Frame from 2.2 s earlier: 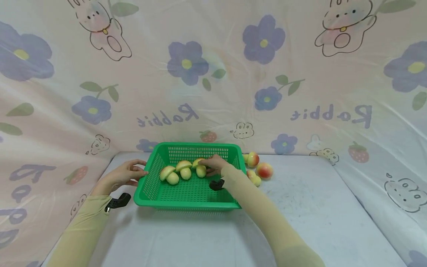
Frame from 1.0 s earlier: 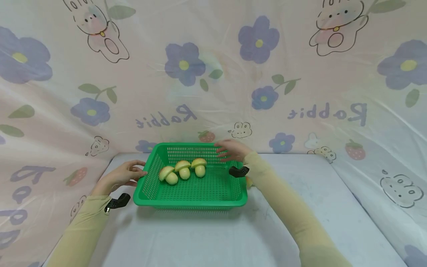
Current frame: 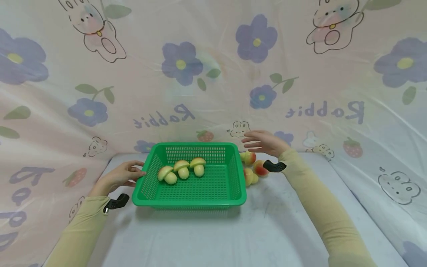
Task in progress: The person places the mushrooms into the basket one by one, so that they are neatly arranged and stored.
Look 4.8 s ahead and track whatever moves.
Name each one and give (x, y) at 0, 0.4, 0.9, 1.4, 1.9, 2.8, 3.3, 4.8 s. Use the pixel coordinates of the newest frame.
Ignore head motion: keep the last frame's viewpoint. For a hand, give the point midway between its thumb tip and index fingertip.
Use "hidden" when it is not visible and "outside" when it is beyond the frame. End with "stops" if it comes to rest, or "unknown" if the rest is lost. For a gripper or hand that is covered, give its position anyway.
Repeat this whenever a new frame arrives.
yellow toy mushroom with red cap: (260, 169) (260, 169) (260, 169) (260, 169) (260, 169) (262, 168) (266, 172) (272, 175)
right hand: (248, 135) (261, 140) (269, 148) (269, 155) (266, 159) (265, 167) (266, 170) (273, 170)

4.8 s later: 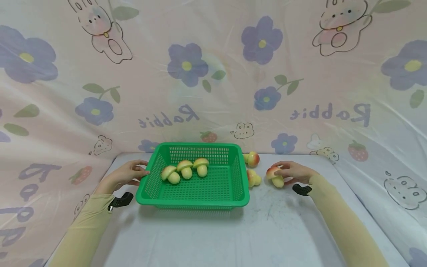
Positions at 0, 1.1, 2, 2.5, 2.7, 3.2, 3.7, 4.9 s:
yellow toy mushroom with red cap: (276, 177) (254, 158) (207, 163) (190, 171) (186, 174) (180, 183) (176, 186) (168, 193)
right hand: (276, 171) (257, 153) (209, 157) (190, 166) (185, 171) (179, 180) (174, 183) (178, 184)

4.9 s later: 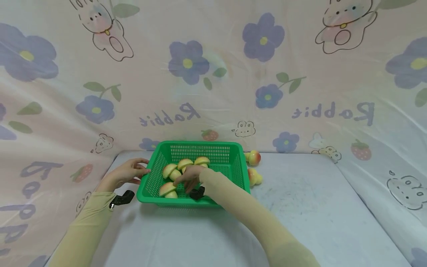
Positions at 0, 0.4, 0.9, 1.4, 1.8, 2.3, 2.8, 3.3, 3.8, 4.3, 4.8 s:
right hand: (179, 183) (174, 186) (178, 177) (195, 163) (208, 154) (236, 145) (261, 153) (263, 164) (260, 174) (257, 176) (254, 177)

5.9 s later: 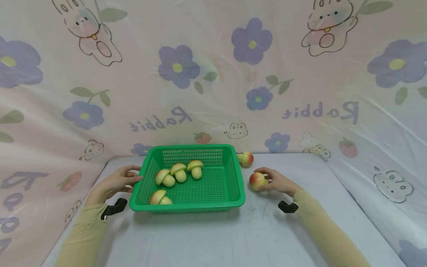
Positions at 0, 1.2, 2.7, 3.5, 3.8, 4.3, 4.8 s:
yellow toy mushroom with red cap: (258, 181) (268, 170) (229, 163) (203, 172) (195, 177) (189, 182) (185, 186)
right hand: (259, 181) (271, 170) (230, 163) (203, 169) (195, 174) (189, 178) (184, 185)

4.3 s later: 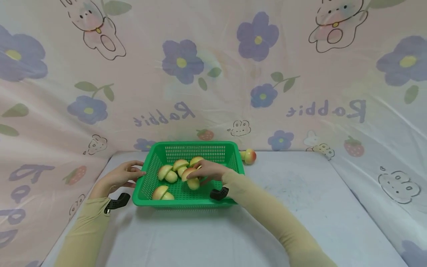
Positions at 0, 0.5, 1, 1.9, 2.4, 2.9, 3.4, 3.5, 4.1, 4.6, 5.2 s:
yellow toy mushroom with red cap: (191, 179) (187, 182) (185, 186) (182, 188) stops
right hand: (191, 174) (186, 181) (185, 185) (182, 185) (182, 183) (191, 171) (210, 159) (214, 156) (248, 146) (263, 156) (268, 163)

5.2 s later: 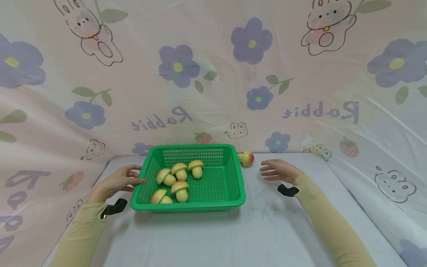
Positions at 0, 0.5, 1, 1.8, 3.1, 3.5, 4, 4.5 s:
yellow toy mushroom with red cap: (246, 159) (246, 159) (246, 159) (246, 158) (247, 159) (250, 164) (258, 169) (262, 171)
right hand: (265, 164) (263, 163) (259, 156) (252, 155) (251, 157) (254, 161) (261, 165) (267, 169)

